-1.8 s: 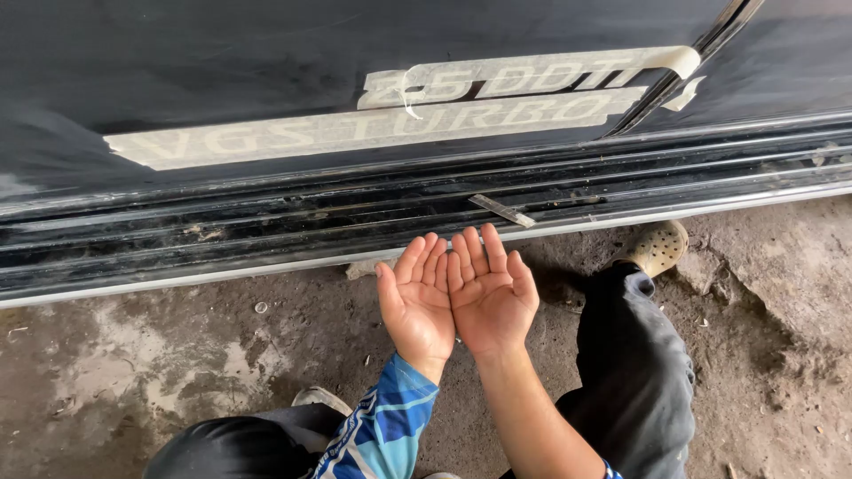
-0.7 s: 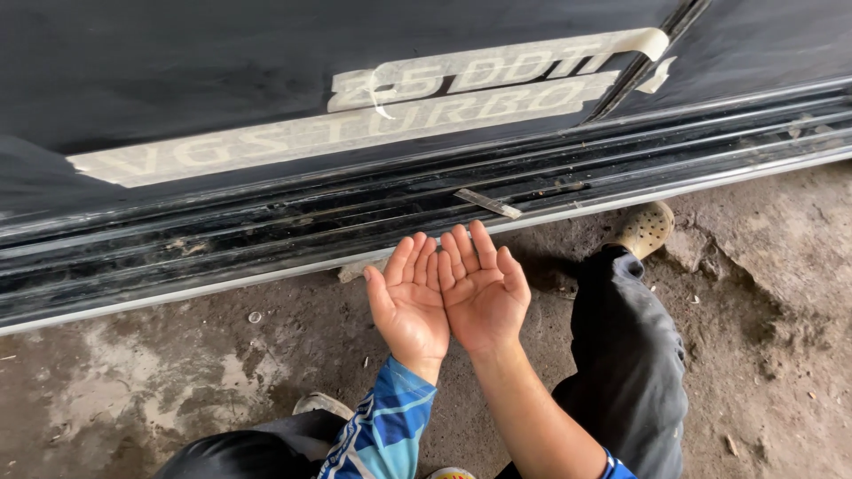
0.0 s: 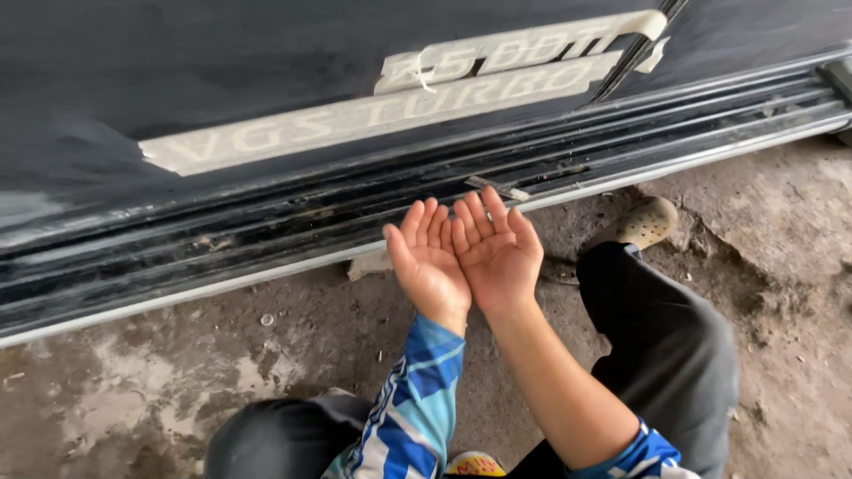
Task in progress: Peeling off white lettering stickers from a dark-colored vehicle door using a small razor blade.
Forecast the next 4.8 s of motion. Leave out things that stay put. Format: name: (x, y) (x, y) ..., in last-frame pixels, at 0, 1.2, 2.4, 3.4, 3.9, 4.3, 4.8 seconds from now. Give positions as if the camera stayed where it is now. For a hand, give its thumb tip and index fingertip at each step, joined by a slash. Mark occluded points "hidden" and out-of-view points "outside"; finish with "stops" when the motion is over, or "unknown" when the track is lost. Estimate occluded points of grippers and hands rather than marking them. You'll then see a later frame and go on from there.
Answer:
small metal razor blade: (501, 188) hidden (498, 61) (512, 57) (511, 58) (511, 64) (496, 60)
white masking tape strip over "2.5 DDTi" lettering: (526, 45) (526, 45) (526, 45) (461, 54) (461, 46) (474, 39) (455, 48)
left hand: (384, 234)/(420, 204) (498, 233)/(498, 216) (427, 68)/(399, 59) (426, 90)/(420, 102) (453, 76)/(405, 42) (425, 50)/(418, 50) (421, 59)/(414, 66)
right hand: (517, 212)/(488, 192) (479, 206)/(479, 201) (532, 49)/(530, 53) (527, 58)/(539, 55) (525, 59)/(539, 56) (536, 58)/(527, 70) (527, 67)/(516, 72)

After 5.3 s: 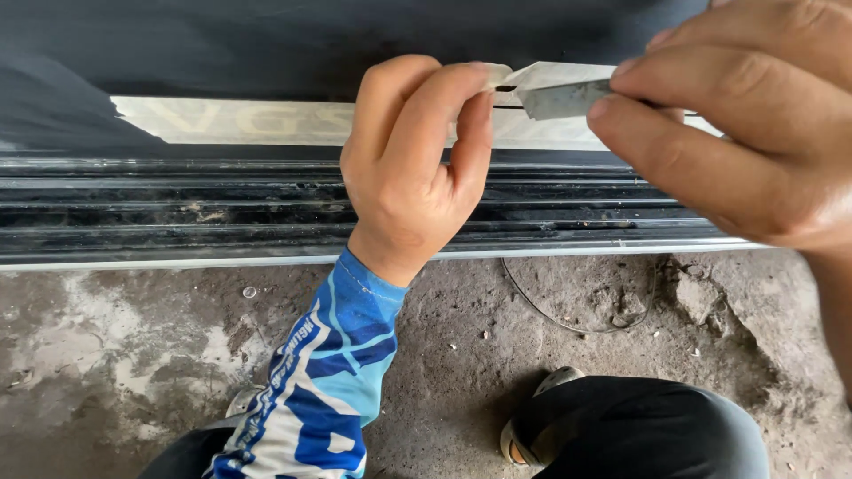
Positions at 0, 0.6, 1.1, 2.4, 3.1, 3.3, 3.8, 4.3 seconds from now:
small metal razor blade: (572, 100) (554, 75) (551, 73) (535, 72) (527, 74) (521, 76) (519, 72) (525, 64)
white masking tape strip over "2.5 DDTi" lettering: (552, 75) (527, 64) (514, 71) (513, 66) (513, 65) (510, 67) stops
left hand: (483, 86)/(477, 72) (522, 126)/(513, 90) (498, 120)/(481, 81) (496, 120)/(483, 81) (500, 115)/(484, 75) (498, 116)/(483, 77) (496, 113)/(479, 79) (493, 120)/(482, 79)
right hand: (614, 114)/(596, 105) (629, 120)/(591, 78) (639, 122)/(593, 74) (628, 108)/(575, 68) (605, 116)/(561, 71) (608, 108)/(554, 68) (603, 100)/(559, 60) (623, 104)/(563, 46)

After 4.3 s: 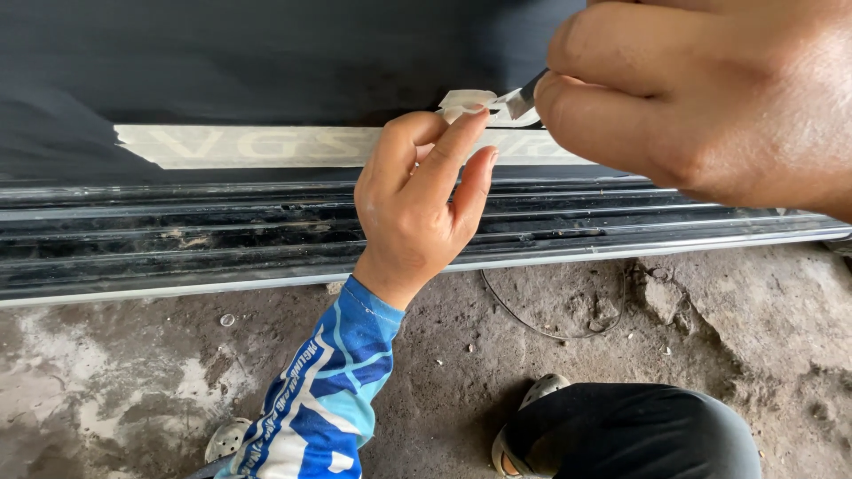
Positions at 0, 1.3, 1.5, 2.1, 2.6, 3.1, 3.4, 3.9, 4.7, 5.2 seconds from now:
small metal razor blade: (526, 96) (546, 92) (550, 91) (551, 94) (575, 99) (535, 111) (533, 102) (538, 100) (563, 91) (569, 99)
white masking tape strip over "2.5 DDTi" lettering: (506, 101) (508, 103) (508, 103) (508, 101) (577, 115) stops
right hand: (614, 130)/(561, 81) (628, 102)/(580, 84) (629, 105)/(586, 79) (624, 94)/(590, 92) (644, 80)/(622, 70) (614, 126)/(572, 105) (613, 106)/(569, 91) (622, 90)/(576, 80) (641, 93)/(628, 86) (664, 105)/(642, 112)

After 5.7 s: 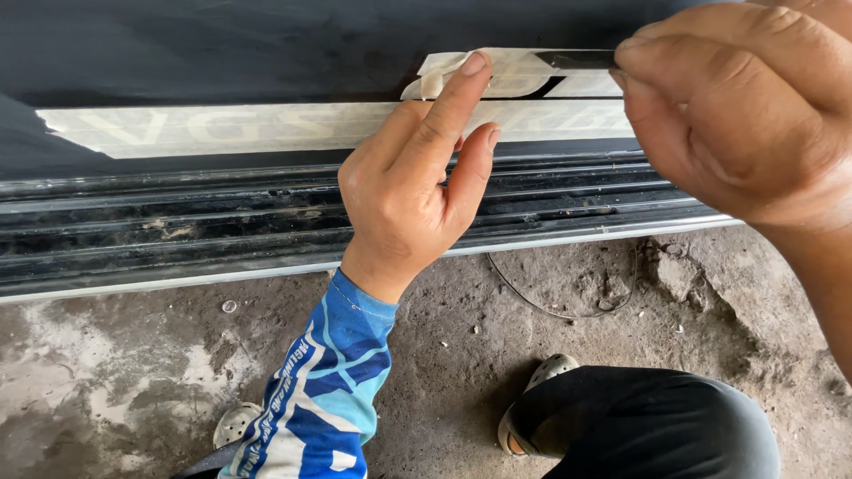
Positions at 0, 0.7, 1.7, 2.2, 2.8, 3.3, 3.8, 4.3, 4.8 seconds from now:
small metal razor blade: (582, 60) (603, 60) (598, 73) (607, 85) (583, 97) (562, 98) (554, 101) (542, 105) (535, 109)
left hand: (493, 120)/(480, 59) (494, 115)/(484, 52) (498, 117)/(500, 61) (501, 119)/(502, 51) (507, 132)/(511, 60) (572, 173)/(551, 84) (558, 173)/(547, 89) (557, 182)/(545, 85) (554, 172)/(537, 87)
right hand: (692, 69)/(671, 79) (709, 85)/(682, 88) (675, 96)/(652, 97) (624, 81)/(639, 108) (587, 98)/(607, 114) (558, 117)/(574, 134) (536, 130)/(553, 151) (519, 141)/(537, 150) (502, 144)/(519, 153)

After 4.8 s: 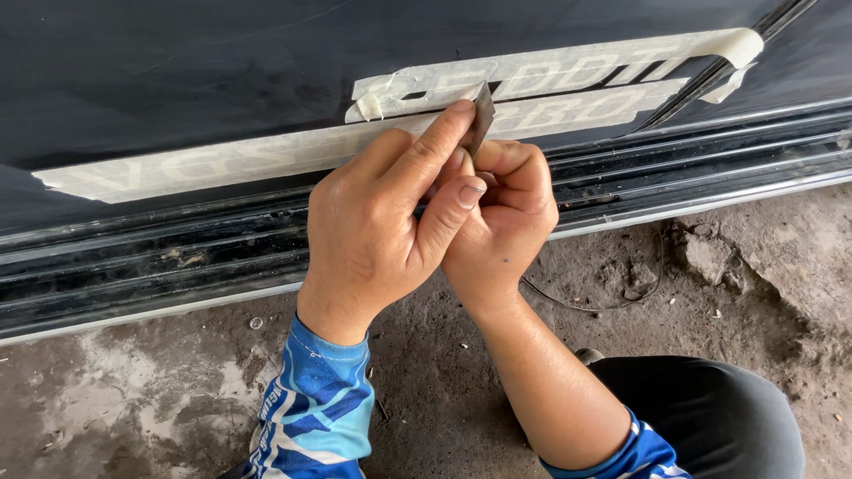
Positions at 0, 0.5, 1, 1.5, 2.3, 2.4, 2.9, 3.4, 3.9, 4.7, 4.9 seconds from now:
small metal razor blade: (481, 118) (476, 121) (472, 132) (496, 114) (483, 96) (479, 98) (471, 103) (461, 107) (484, 92) (498, 83) (497, 85)
white masking tape strip over "2.5 DDTi" lettering: (554, 69) (554, 69) (554, 69) (554, 69) (419, 97) (409, 103) (410, 96) (408, 100) (424, 95) (416, 101) (419, 105)
left hand: (488, 186)/(462, 102) (499, 198)/(464, 103) (487, 194)/(449, 112) (361, 117)/(329, 90) (399, 150)/(365, 143) (388, 137)/(345, 132) (370, 103)/(365, 102) (367, 110)/(363, 121) (386, 125)/(382, 134) (391, 113)/(370, 121) (379, 99)/(366, 108)
right hand: (450, 158)/(473, 164) (459, 161)/(476, 164) (471, 154)/(490, 161) (515, 123)/(530, 115) (506, 108)/(523, 105) (499, 108)/(521, 97) (499, 121)/(515, 115) (494, 124)/(510, 119) (502, 107)/(525, 107) (516, 97)/(533, 100) (517, 98)/(534, 100)

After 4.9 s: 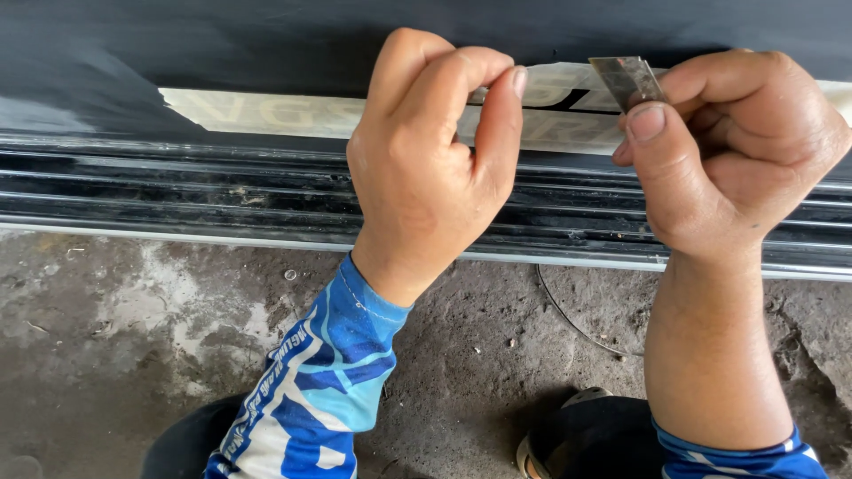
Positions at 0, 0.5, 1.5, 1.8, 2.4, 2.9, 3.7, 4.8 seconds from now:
small metal razor blade: (631, 84) (627, 85) (657, 82) (683, 79) (679, 80) (678, 82) (681, 83) hidden
white masking tape strip over "2.5 DDTi" lettering: (556, 82) (555, 79) (591, 91) (607, 93) (606, 94) (607, 95) (607, 97) (643, 95)
left hand: (517, 70)/(505, 74) (520, 60)/(502, 74) (563, 176)/(543, 149) (558, 174)/(545, 164) (556, 183)/(545, 180) (580, 207)/(570, 189) (597, 222)/(595, 191) (536, 75)/(519, 89)
right hand: (650, 101)/(664, 108) (653, 113)/(662, 108) (671, 101)/(689, 108) (704, 105)/(709, 108) (697, 107)/(706, 111) (700, 105)/(705, 111) (701, 106)/(712, 110) (632, 128)/(633, 139)

